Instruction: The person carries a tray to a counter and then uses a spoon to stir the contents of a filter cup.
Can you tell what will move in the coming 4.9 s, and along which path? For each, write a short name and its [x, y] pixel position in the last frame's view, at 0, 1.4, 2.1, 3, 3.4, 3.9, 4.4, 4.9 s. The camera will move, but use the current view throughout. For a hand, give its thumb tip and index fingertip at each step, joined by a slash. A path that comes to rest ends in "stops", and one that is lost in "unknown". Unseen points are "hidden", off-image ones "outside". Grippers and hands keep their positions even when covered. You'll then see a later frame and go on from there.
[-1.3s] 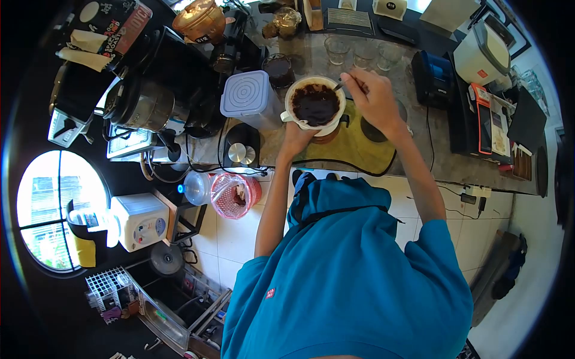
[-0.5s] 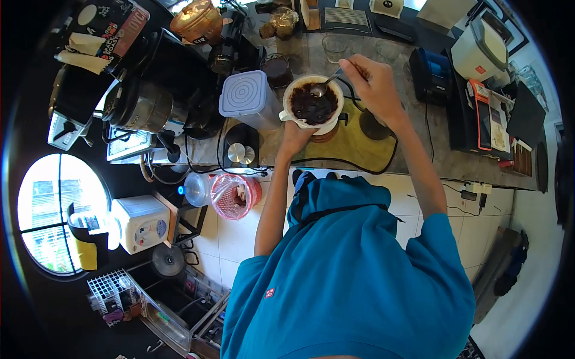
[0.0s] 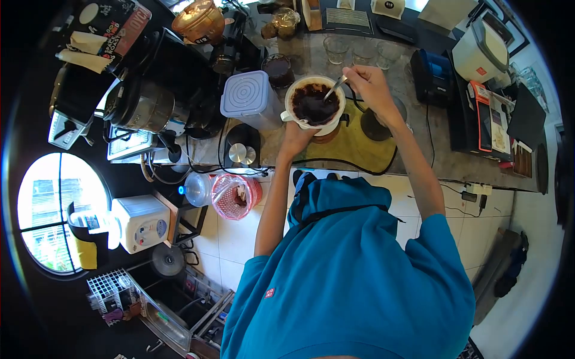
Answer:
right hand: [345, 70]/[347, 81] [349, 62]/[356, 71] [350, 66]/[351, 75] [354, 64]/[353, 74] [347, 73]/[350, 78] [356, 66]/[356, 76] [345, 78]/[349, 86] [355, 66]/[357, 76]

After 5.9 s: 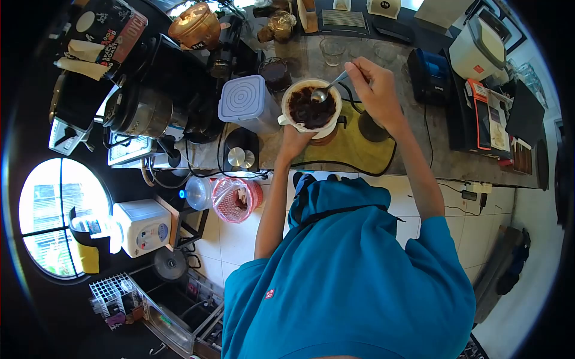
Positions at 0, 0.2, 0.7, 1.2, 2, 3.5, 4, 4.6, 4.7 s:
right hand: [349, 67]/[353, 76] [343, 75]/[349, 81] [346, 72]/[347, 86] [346, 73]/[352, 80] [353, 65]/[356, 75] [344, 78]/[348, 88] [335, 81]/[342, 84] [349, 70]/[351, 85] [349, 69]/[353, 81]

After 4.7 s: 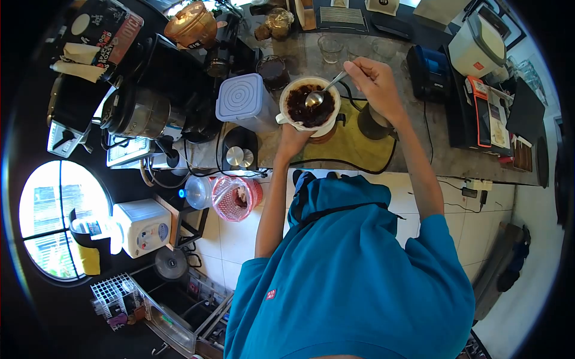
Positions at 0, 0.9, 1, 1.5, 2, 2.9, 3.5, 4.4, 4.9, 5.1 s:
metal spoon: [329, 86] [327, 88] [329, 83] [333, 91] [332, 84] [318, 82] [331, 89] [336, 98] [333, 102] [335, 103]
right hand: [347, 66]/[351, 79] [348, 66]/[350, 81] [348, 64]/[350, 77] [341, 77]/[346, 89] [353, 71]/[352, 78] [326, 81]/[329, 79] [335, 79]/[342, 86] [360, 90]/[358, 94] [368, 105]/[359, 105] [369, 105]/[359, 103]

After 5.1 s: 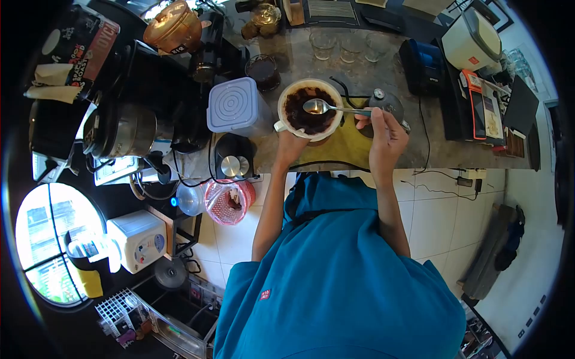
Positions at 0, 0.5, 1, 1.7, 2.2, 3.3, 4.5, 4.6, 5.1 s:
metal spoon: [340, 109] [338, 106] [334, 106] [338, 108] [337, 92] [339, 107] [347, 91] [341, 91] [316, 91]
right hand: [376, 112]/[365, 109] [374, 108]/[366, 108] [368, 113]/[363, 116] [374, 109]/[368, 116] [362, 100]/[364, 102] [357, 101]/[356, 114] [375, 86]/[377, 97] [360, 87]/[365, 95] [317, 89]/[326, 95]

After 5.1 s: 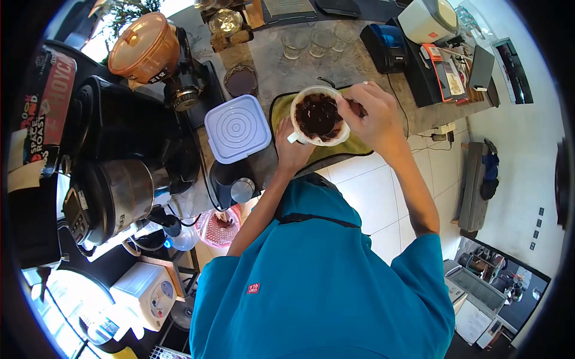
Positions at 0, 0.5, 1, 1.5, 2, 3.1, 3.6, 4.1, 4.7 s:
metal spoon: [340, 101] [343, 106] [345, 104] [351, 124] [337, 114] [330, 118] [329, 114] [321, 112] [321, 100]
right hand: [340, 99]/[350, 104] [357, 95]/[357, 108] [378, 90]/[378, 105] [374, 117]/[378, 116] [347, 112]/[351, 108] [343, 116]/[351, 116] [335, 111]/[342, 115] [327, 109]/[334, 113] [331, 94]/[339, 102]

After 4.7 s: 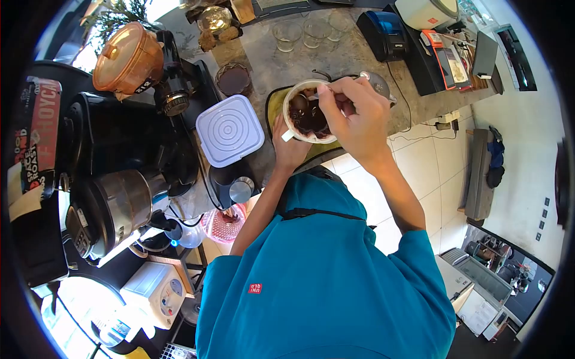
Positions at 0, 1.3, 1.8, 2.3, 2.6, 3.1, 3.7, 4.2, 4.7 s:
metal spoon: [311, 98] [330, 97] [327, 101] [334, 87] [327, 91] [327, 89] [341, 93] [326, 88] [322, 96]
right hand: [322, 91]/[331, 98] [340, 99]/[343, 91] [336, 103]/[339, 95] [336, 83]/[342, 85] [335, 73]/[339, 81] [340, 58]/[349, 72] [347, 88]/[347, 84] [330, 74]/[335, 78] [333, 68]/[339, 81]

